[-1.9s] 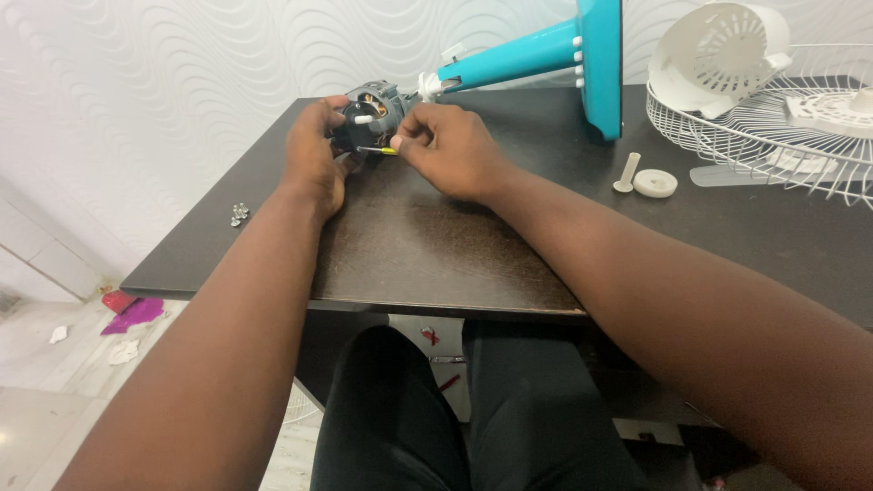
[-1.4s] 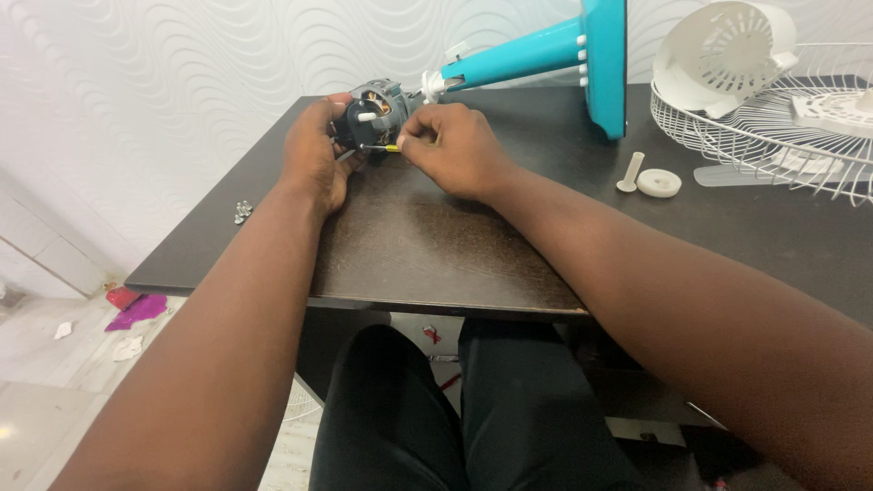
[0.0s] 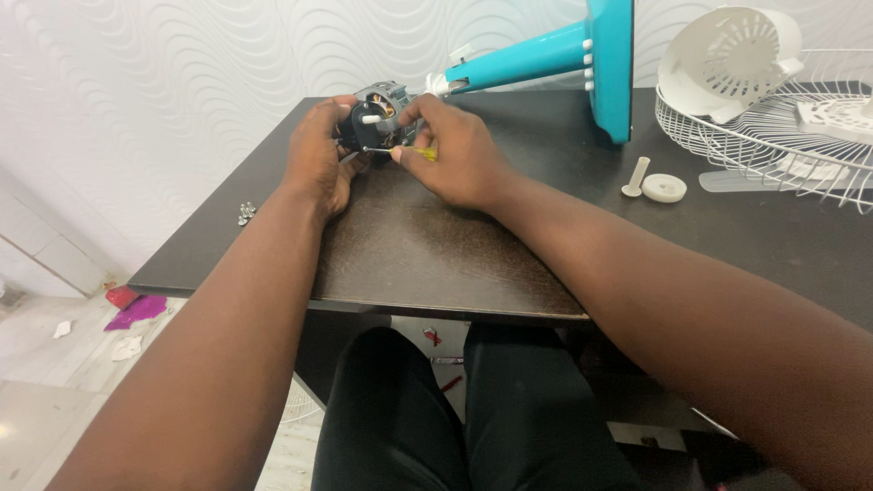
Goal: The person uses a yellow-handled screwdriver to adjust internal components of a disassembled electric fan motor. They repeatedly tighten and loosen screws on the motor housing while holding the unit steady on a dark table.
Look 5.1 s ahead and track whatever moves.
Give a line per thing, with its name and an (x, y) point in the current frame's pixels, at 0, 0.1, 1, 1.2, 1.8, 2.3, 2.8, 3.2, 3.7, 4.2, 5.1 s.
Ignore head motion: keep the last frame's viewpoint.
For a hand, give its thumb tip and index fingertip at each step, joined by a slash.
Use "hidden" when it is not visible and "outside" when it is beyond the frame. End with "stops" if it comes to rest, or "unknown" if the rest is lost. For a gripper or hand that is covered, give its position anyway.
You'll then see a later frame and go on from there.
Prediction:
yellow-handled screwdriver: (412, 153) (401, 152) (418, 122) (420, 117) (423, 120) (424, 123) (417, 111) (386, 123) (425, 135) (417, 129) (435, 121)
left hand: (342, 110)/(354, 98) (344, 109)/(353, 98) (375, 128)/(362, 101) (379, 130)/(365, 101) (382, 131)/(371, 104) (385, 135)/(372, 106) (387, 136)/(374, 111) (392, 145)/(377, 124) (371, 124)/(361, 110) (362, 115)/(362, 109) (394, 131)/(379, 115)
right hand: (399, 157)/(403, 124) (400, 155)/(399, 125) (409, 131)/(414, 119) (413, 124)/(418, 112) (417, 130)/(417, 114) (417, 135)/(418, 123) (408, 121)/(411, 109) (404, 121)/(404, 106) (425, 139)/(425, 131) (429, 126)/(429, 122) (440, 115)/(449, 115)

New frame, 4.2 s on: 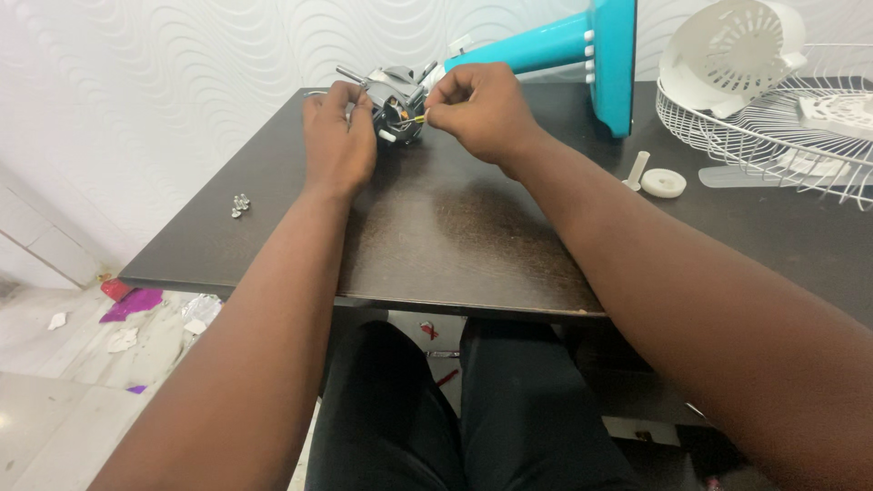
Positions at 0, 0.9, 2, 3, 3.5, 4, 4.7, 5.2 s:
grey and black fan motor: (391, 106) (395, 101) (388, 107) (371, 112) (363, 116) (399, 103) stops
yellow-handled screwdriver: (420, 119) (439, 111) (403, 101) hidden hidden (425, 106) (418, 108) (481, 102)
left hand: (365, 103)/(364, 97) (396, 121)/(382, 103) (373, 103)/(360, 115) (387, 117)/(384, 98) (389, 112)/(380, 98) (388, 104)/(378, 108) (384, 103)/(374, 106) (372, 96)/(361, 104)
right hand: (433, 116)/(433, 111) (444, 104)/(454, 105) (411, 94)/(420, 89) (368, 90)/(369, 78) (383, 104)/(383, 77) (437, 106)/(446, 98) (431, 112)/(437, 103) (489, 99)/(491, 116)

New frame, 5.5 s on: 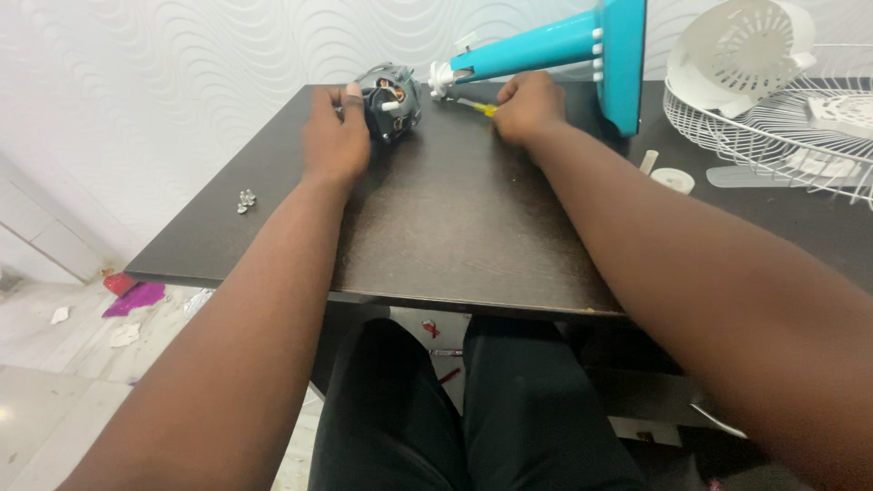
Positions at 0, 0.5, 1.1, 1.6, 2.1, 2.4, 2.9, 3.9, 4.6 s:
yellow-handled screwdriver: (487, 109) (487, 104) (475, 115) (466, 118) (463, 126) (462, 129) (462, 134) (451, 145) (425, 166)
small metal screw: hidden (451, 102) (434, 122) (431, 124) (439, 132) (435, 137) (433, 141) hidden hidden
left hand: (354, 82)/(344, 94) (376, 93)/(349, 103) (365, 94)/(339, 105) (374, 98)/(341, 107) (370, 99)/(341, 108) (371, 102)/(337, 106) (384, 107)/(371, 126) (417, 159)/(400, 156) (410, 169)/(388, 160)
right hand: (502, 110)/(503, 102) (504, 109)/(498, 99) (496, 114)/(485, 106) (489, 119)/(475, 110) (484, 126)/(470, 115) (483, 131)/(470, 122) (482, 136)/(470, 128) (462, 152)/(464, 139) (443, 172)/(441, 162)

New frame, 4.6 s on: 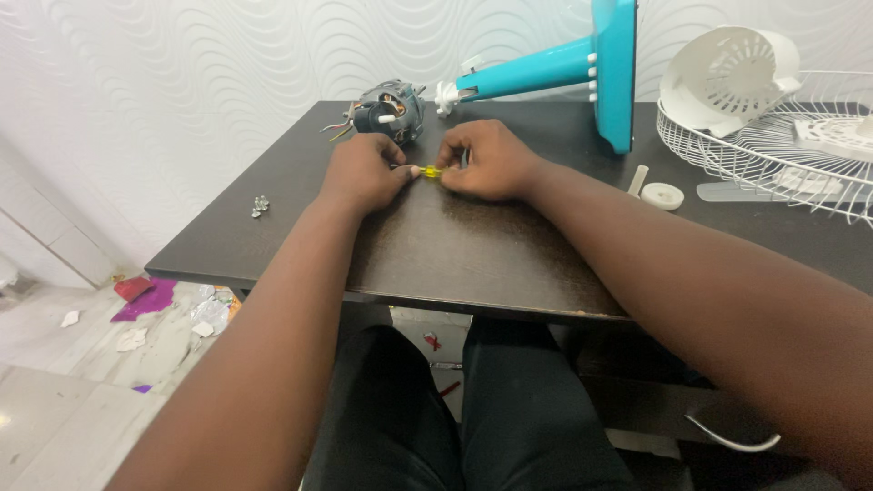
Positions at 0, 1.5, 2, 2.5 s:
yellow-handled screwdriver: (431, 172) (447, 153) stops
left hand: (416, 175)/(396, 166) (414, 170)/(409, 175) (261, 192)/(261, 190) (240, 203)/(241, 198)
right hand: (448, 178)/(446, 169) (461, 151)/(462, 149) stops

